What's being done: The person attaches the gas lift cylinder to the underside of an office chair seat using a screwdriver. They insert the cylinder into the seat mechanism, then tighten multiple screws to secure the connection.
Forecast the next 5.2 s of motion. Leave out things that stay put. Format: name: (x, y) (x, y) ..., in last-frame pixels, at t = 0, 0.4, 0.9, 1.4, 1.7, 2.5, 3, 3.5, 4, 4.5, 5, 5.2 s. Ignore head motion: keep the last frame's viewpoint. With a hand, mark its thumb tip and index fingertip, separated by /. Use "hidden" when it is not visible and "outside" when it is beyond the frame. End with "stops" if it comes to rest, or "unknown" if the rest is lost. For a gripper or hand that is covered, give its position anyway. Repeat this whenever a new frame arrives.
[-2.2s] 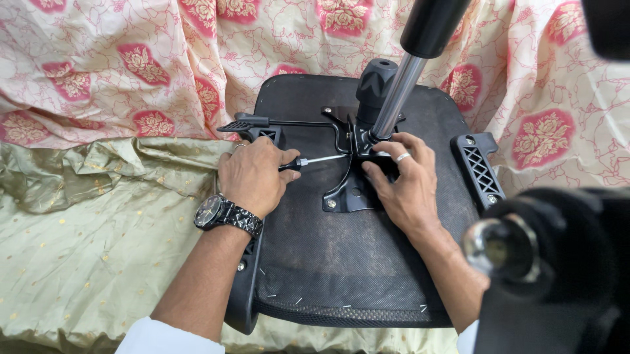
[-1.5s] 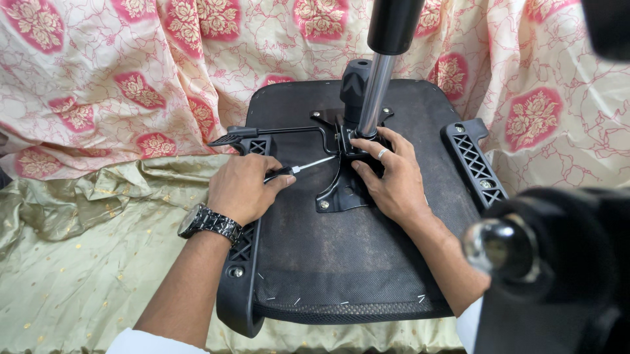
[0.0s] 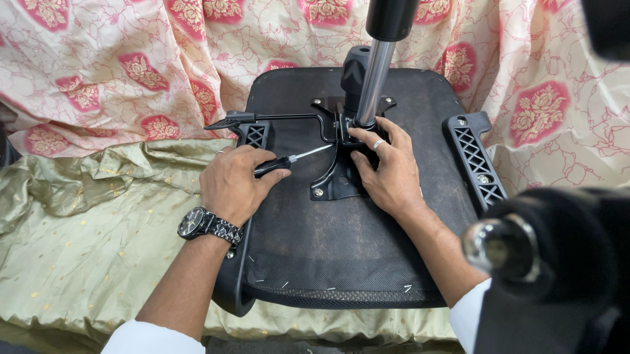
left hand: (287, 172)/(272, 159) (283, 169)/(269, 155) (272, 167)/(272, 150) (272, 169)/(265, 145) (270, 167)/(266, 149) (272, 166)/(266, 150) (273, 171)/(262, 151) (271, 166)/(262, 149) (275, 175)/(265, 158) (274, 177)/(259, 156) (272, 170)/(263, 155) (272, 176)/(259, 151)

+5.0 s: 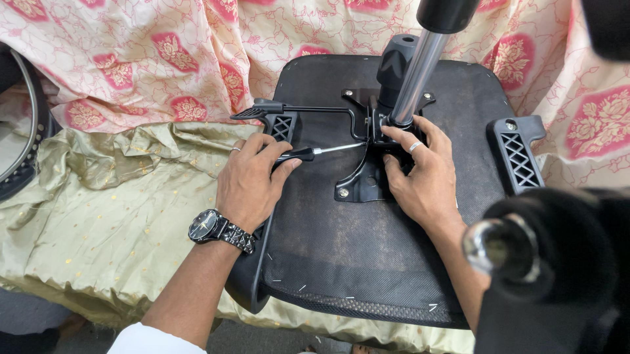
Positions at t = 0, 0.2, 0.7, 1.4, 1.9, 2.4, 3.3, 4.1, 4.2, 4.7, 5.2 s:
black-handled screwdriver: (312, 152) (312, 154) (312, 151) (313, 153) (312, 155) (313, 152) (313, 154) (313, 155) (312, 153) (291, 149) (299, 131)
left hand: (297, 163)/(289, 147) (297, 170)/(286, 143) (295, 161)/(288, 144) (296, 161)/(286, 145) (290, 169)/(278, 145) (298, 162)/(288, 146) (293, 167)/(291, 146) (294, 165)/(288, 149) (294, 165)/(287, 149) (273, 162)/(264, 147) (284, 149)/(275, 143)
right hand: (389, 160)/(386, 130) (388, 161)/(387, 129) (387, 161)/(387, 128) (388, 160)/(387, 129) (388, 161)/(388, 129) (390, 160)/(389, 129) (390, 162)/(389, 130) (389, 163)/(389, 132) (389, 163)/(389, 132) (388, 161)/(387, 129) (400, 153)/(419, 110)

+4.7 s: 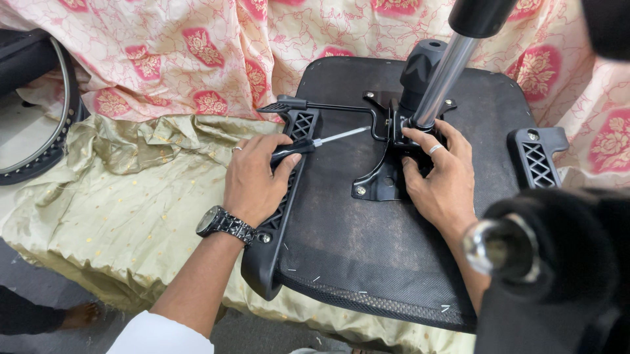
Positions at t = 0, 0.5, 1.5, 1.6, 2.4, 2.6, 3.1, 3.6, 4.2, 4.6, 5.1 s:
black-handled screwdriver: (312, 145) (323, 127) (424, 175) (431, 168) (510, 107) (502, 104) (470, 100) (473, 88) (470, 83) stops
left hand: (294, 157)/(286, 142) (307, 143)/(299, 138) (267, 92)/(261, 120) (262, 97)/(266, 115) (275, 102)/(277, 110) (274, 103)/(278, 109) (273, 102)/(278, 109) (271, 108)/(283, 114) (272, 116)/(284, 110) (272, 93)/(282, 115) (262, 106)/(269, 97)
right hand: (406, 161)/(408, 130) (420, 154)/(443, 112) (445, 154)/(442, 199) (448, 149)/(447, 192) (472, 97)/(479, 129) (482, 75)/(480, 119) (419, 67)/(421, 96) (417, 68)/(422, 89) stops

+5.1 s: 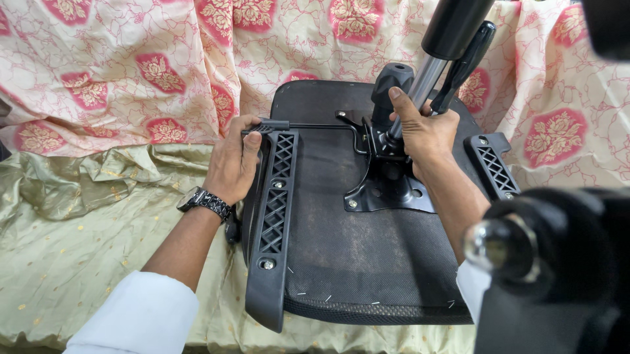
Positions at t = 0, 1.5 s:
left hand: (257, 131)/(256, 123) (256, 113)/(267, 143)

